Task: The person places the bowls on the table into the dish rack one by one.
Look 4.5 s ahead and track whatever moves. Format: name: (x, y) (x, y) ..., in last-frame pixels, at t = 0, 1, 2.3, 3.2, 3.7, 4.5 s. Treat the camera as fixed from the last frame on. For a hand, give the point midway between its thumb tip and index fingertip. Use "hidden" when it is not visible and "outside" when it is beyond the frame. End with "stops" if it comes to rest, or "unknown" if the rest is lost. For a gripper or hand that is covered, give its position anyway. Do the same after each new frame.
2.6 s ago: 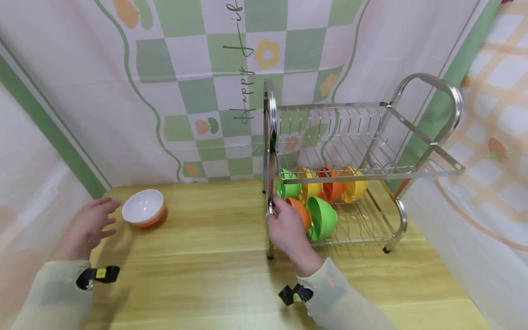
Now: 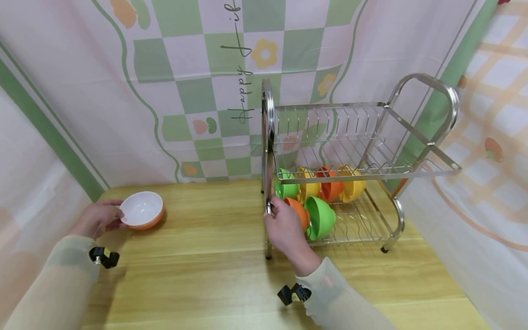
white bowl: hidden (136, 204) (157, 191) (198, 204) (215, 215) (225, 219)

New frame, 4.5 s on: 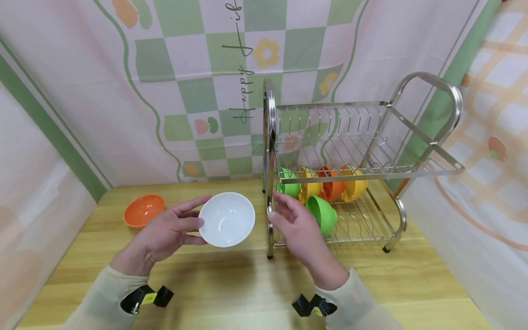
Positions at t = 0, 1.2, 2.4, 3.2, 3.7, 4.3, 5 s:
white bowl: (227, 219) (247, 224) (260, 223) (291, 216) (324, 206) (348, 199) (364, 198)
left hand: (220, 210) (239, 214) (251, 214) (251, 199) (262, 194) (274, 199) (279, 201)
right hand: (282, 202) (278, 209) (290, 209) (322, 204) (354, 195) (379, 191) (396, 192)

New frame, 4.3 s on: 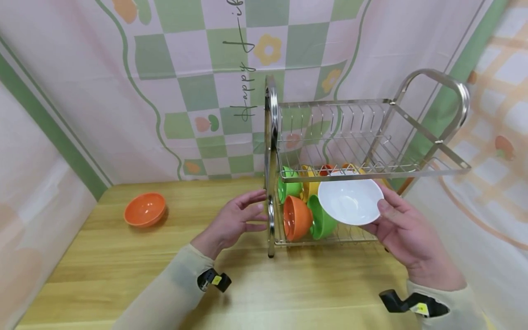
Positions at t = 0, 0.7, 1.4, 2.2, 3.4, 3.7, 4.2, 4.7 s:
white bowl: (351, 198) (367, 198) (376, 196) (374, 196) (359, 208) (357, 210) (351, 215) (346, 215)
left hand: (275, 198) (280, 200) (281, 203) stops
right hand: (382, 191) (400, 192) (409, 191) (408, 191) (377, 202) (371, 203) (363, 208) (359, 207)

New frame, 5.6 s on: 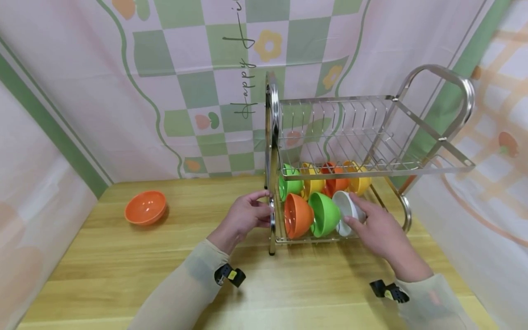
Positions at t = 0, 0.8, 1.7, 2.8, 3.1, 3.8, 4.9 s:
left hand: (285, 202) (286, 203) (286, 203) (285, 202) (284, 200) (248, 185) (210, 184)
right hand: (359, 204) (361, 201) (386, 186) (331, 185) (315, 185) (291, 189) (283, 197)

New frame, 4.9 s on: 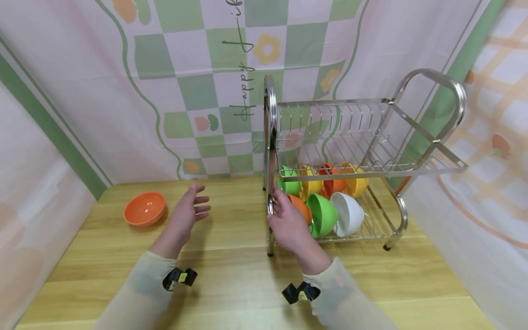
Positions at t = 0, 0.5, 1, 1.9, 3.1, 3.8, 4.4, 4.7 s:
orange bowl: (144, 209) (144, 209) (144, 209) (144, 209) (148, 208) (154, 207) (167, 201) (177, 199)
left hand: (210, 185) (190, 184) (149, 179) (129, 205) (144, 209) (150, 209) (162, 202) (172, 199)

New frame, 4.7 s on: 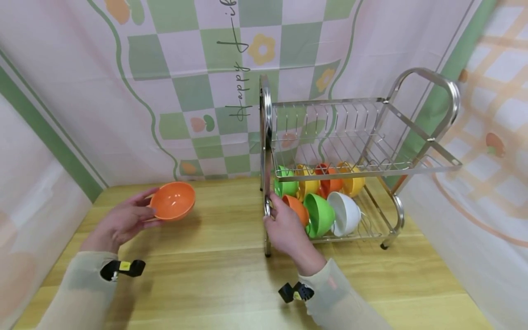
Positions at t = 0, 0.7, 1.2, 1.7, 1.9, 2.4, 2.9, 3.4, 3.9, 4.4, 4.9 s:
orange bowl: (172, 201) (194, 205) (200, 210) (219, 217) (226, 220) (239, 224) (247, 225) (254, 226) (272, 221) (313, 211) (347, 203)
left hand: (168, 201) (190, 203) (195, 206) (214, 213) (221, 215) (233, 218) (241, 218) (247, 221) (246, 208) (253, 199) (269, 201)
right hand: (277, 201) (277, 201) (278, 203) (280, 211) (280, 215) (277, 213) (281, 212) (286, 214) (305, 211) (347, 205) (381, 199)

